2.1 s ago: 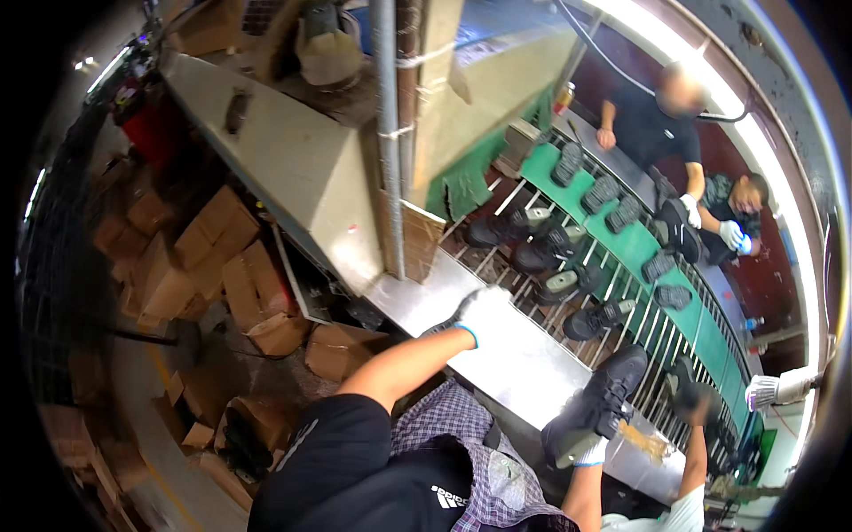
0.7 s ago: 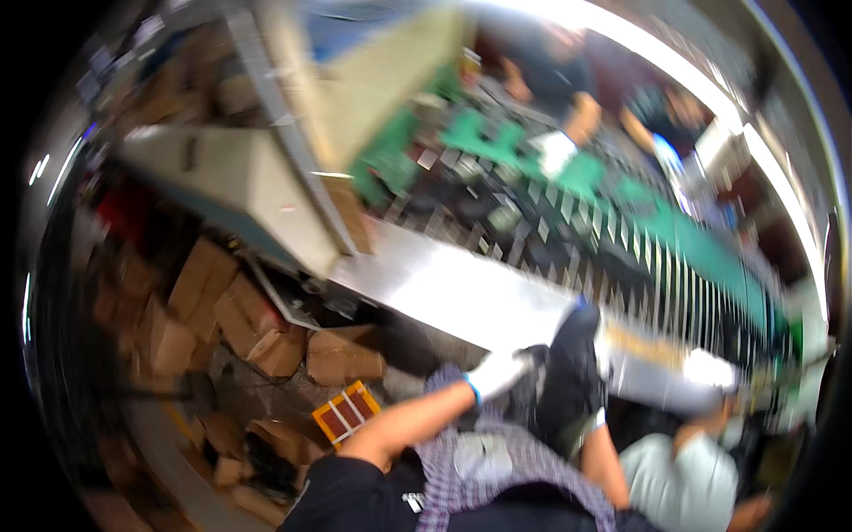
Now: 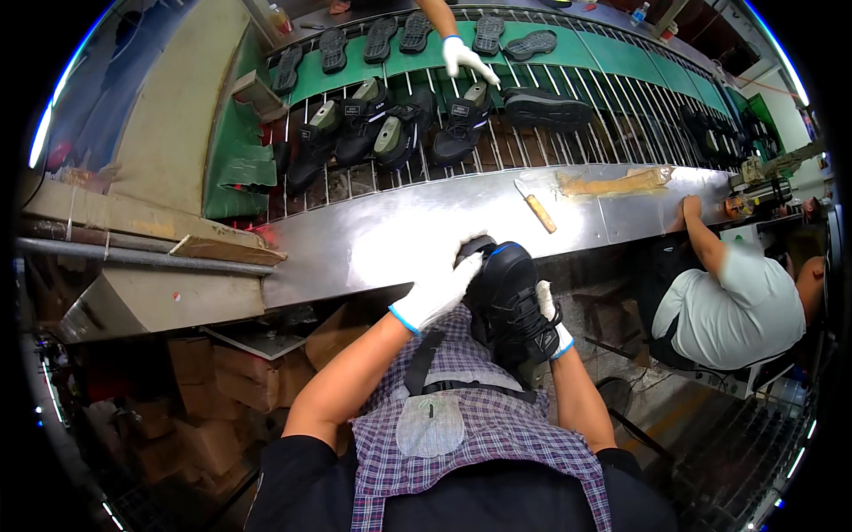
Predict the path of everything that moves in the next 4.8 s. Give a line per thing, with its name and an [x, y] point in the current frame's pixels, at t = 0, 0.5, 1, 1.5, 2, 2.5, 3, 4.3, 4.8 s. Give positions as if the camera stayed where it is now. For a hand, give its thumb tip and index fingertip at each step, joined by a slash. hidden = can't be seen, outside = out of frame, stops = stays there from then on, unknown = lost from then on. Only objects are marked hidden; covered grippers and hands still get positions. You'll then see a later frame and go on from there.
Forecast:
black sneaker upper on a last: [514, 306] [498, 310] [490, 307] [491, 303] [470, 267] [534, 229] [549, 238] [478, 254] [391, 252]
dark grey rubber sole: [474, 273] [455, 266] [448, 263] [442, 263] [416, 275] [486, 198] [507, 207] [458, 191] [428, 198]
left hand: [476, 261]/[478, 233] [484, 296]/[463, 231] [477, 291]/[455, 231] [478, 288]/[464, 233] [464, 198]/[470, 136] [480, 257]/[444, 178] [515, 151]/[513, 120] [460, 277]/[432, 156] [370, 140]/[392, 131]
right hand: [544, 276]/[503, 275] [514, 272]/[479, 284] [502, 274]/[475, 285] [506, 268]/[479, 275] [502, 216]/[477, 204] [544, 167]/[508, 84] [567, 204]/[525, 119] [588, 117]/[494, 111] [413, 270]/[463, 173]

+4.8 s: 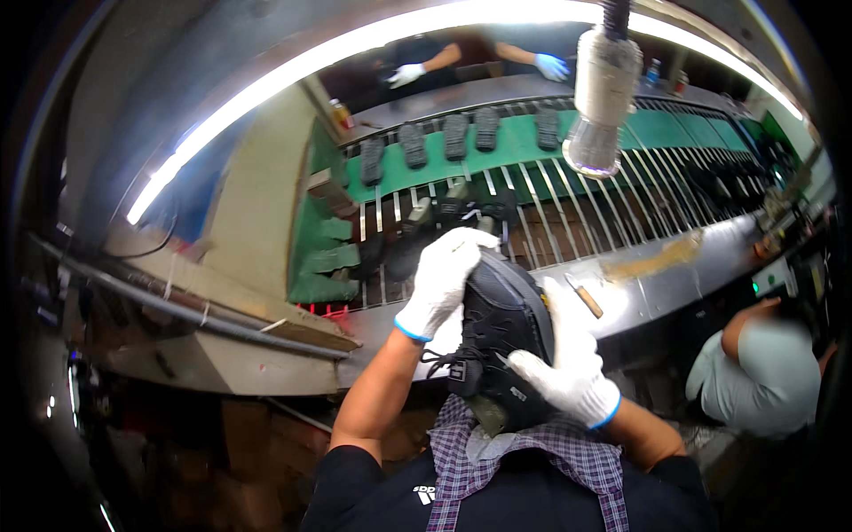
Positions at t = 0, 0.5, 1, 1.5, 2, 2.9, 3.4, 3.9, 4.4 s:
black sneaker upper on a last: [499, 346] [518, 349] [526, 354] [527, 338] [512, 352] [518, 357] [563, 323] [590, 338] [583, 346]
dark grey rubber sole: [530, 303] [553, 279] [521, 284] [549, 304] [529, 301] [538, 322] [569, 239] [564, 314] [551, 320]
left hand: [483, 254]/[500, 246] [510, 246]/[516, 246] [481, 260]/[486, 264] [499, 236]/[496, 247] [503, 239]/[482, 260] [487, 241]/[501, 258] [499, 229]/[531, 212] [558, 354]/[549, 313] [529, 379]/[539, 318]
right hand: [518, 360]/[556, 283] [564, 274]/[560, 243] [542, 291]/[535, 275] [543, 349]/[552, 284] [542, 317]/[538, 280] [570, 400]/[554, 351] [577, 299]/[587, 208] [637, 220]/[610, 226] [626, 210]/[599, 224]

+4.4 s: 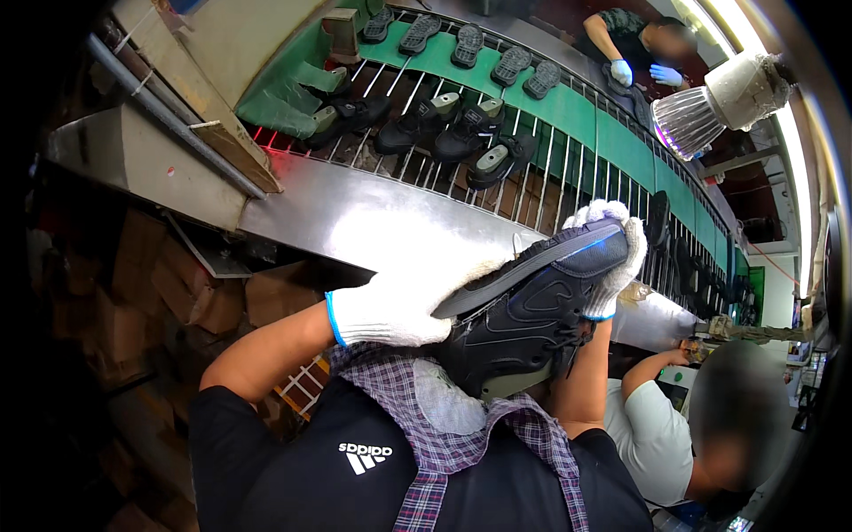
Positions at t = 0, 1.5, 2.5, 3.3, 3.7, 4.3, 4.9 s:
black sneaker upper on a last: [526, 319] [482, 296] [447, 242] [414, 192] [393, 187] [413, 194] [444, 210]
dark grey rubber sole: [506, 274] [461, 263] [443, 200] [441, 197] [446, 189] [436, 194] [462, 211]
left hand: [453, 324]/[496, 264] [472, 249]/[447, 245] [383, 249]/[413, 245] [411, 212]/[405, 170] [396, 200]/[390, 160] [417, 201]/[400, 157] [447, 237]/[430, 190]
right hand: [635, 220]/[602, 213] [575, 203]/[541, 196] [589, 224]/[557, 209] [449, 166]/[445, 153] [474, 177]/[467, 158] [440, 164]/[435, 147] [462, 183]/[459, 178]

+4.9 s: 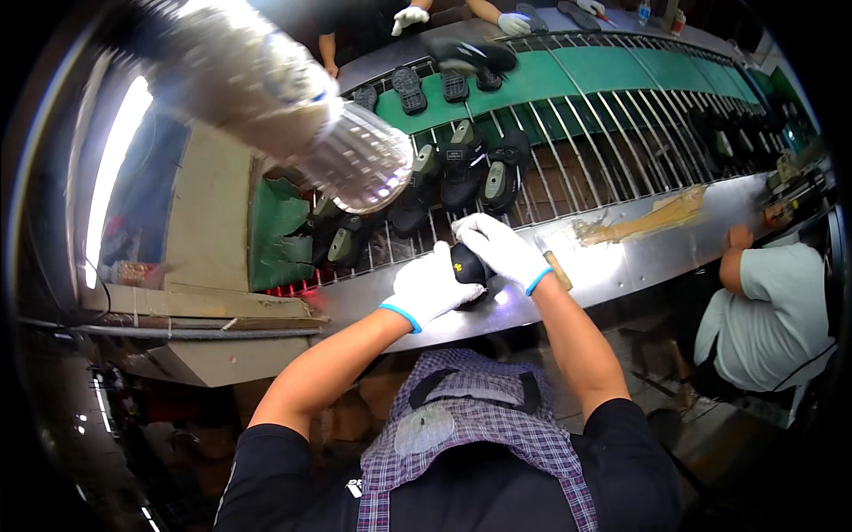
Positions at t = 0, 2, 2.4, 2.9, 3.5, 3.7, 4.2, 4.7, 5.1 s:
black sneaker upper on a last: [466, 270] [397, 317] [409, 314] [411, 307] [411, 307] [400, 308] [416, 313] [444, 333] [446, 340]
dark grey rubber sole: [482, 261] [388, 298] [403, 295] [415, 284] [412, 282] [403, 276] [427, 283] [424, 324] [419, 333]
wooden-handled knife: [555, 266] [546, 265] [436, 316] [410, 308] [411, 300] [411, 298] [425, 305] [443, 314] [446, 317]
left hand: [481, 294]/[444, 260] [372, 339]/[361, 345] [400, 333]/[387, 321] [429, 307]/[407, 278] [424, 300]/[403, 277] [412, 292]/[395, 271] [433, 305]/[419, 283] [467, 322]/[456, 301] [469, 322]/[455, 304]
right hand: [465, 237]/[462, 231] [556, 282]/[561, 272] [451, 320]/[471, 315] [438, 317]/[434, 296] [423, 308]/[429, 302] [409, 300]/[414, 298] [433, 311]/[436, 312] [470, 318]/[475, 305] [473, 323]/[473, 318]

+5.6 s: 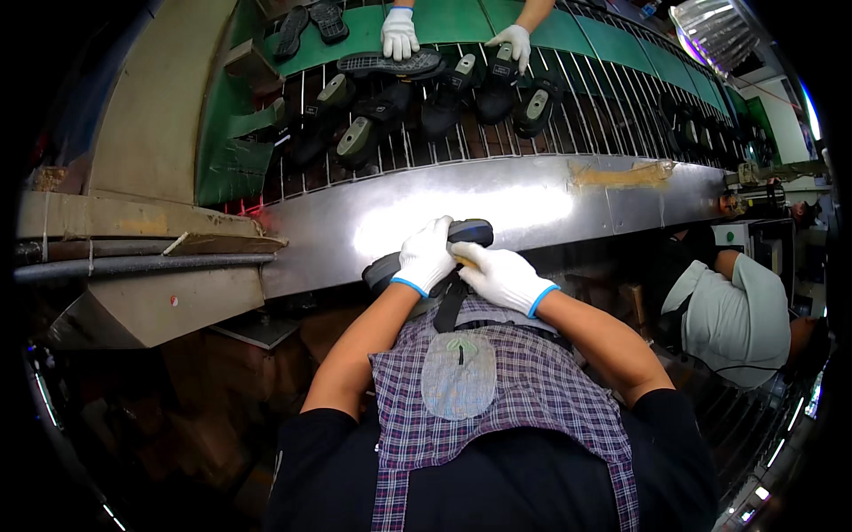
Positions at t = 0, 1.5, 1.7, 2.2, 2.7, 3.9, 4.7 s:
black sneaker upper on a last: [437, 266] [436, 255] [439, 251] [448, 229] [431, 224] [607, 100] hidden
dark grey rubber sole: [415, 254] [407, 248] [406, 245] [451, 211] [411, 213] [618, 107] hidden
wooden-handled knife: [462, 259] [467, 238] hidden hidden hidden [555, 207] [555, 207]
left hand: [455, 242]/[448, 214] [468, 244]/[446, 203] [469, 242]/[449, 200] [479, 248]/[448, 222] [458, 230]/[437, 215] [417, 253]/[388, 247] [388, 226]/[364, 222]
right hand: [463, 268]/[456, 244] [478, 249]/[469, 227] [477, 252]/[459, 230] [542, 209]/[545, 187] [473, 224]/[440, 206] [590, 125]/[586, 123] [470, 79]/[471, 80]

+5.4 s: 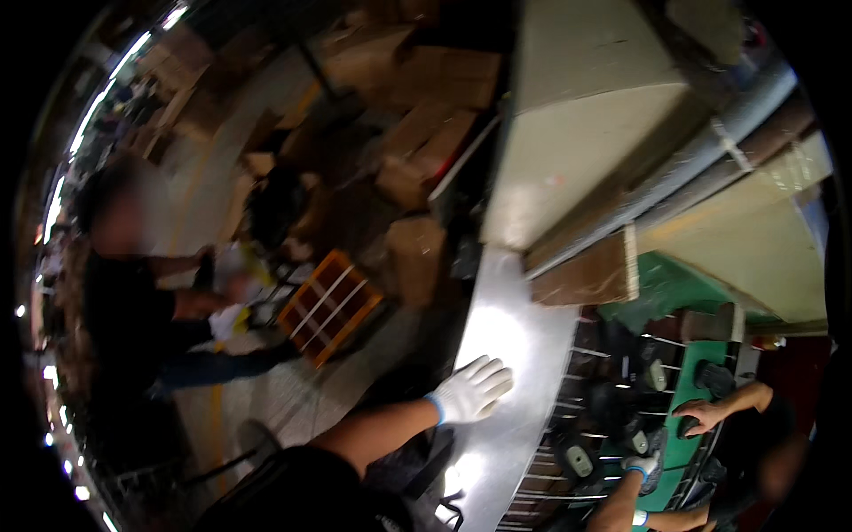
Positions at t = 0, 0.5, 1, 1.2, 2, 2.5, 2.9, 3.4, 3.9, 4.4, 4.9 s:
grey treaded rubber sole: [655, 455] [634, 497] [574, 480] [528, 432] [518, 334] stops
grey treaded rubber sole: [634, 482] [631, 503] [566, 479] [525, 444] [503, 424] [494, 451] [503, 459] [478, 451] [504, 435] [522, 424] [520, 412]
left hand: [491, 404]/[506, 382] [501, 406]/[517, 381] [534, 419]/[530, 405] [516, 410]/[515, 404] [522, 410]/[528, 380] [510, 436]/[515, 430] [511, 444]/[513, 436] [313, 315]/[299, 291] [304, 273]/[297, 257] [313, 269]/[311, 256] [395, 354]/[398, 340]
right hand: [655, 443]/[646, 435] [641, 494]/[644, 478] [578, 479]/[578, 462] [526, 444]/[520, 433] [510, 441]/[520, 429] [499, 487]/[511, 476] [490, 488]/[496, 471] [503, 462]/[511, 448] [520, 440]/[532, 427] [527, 429]/[527, 418] [525, 417]/[523, 411]

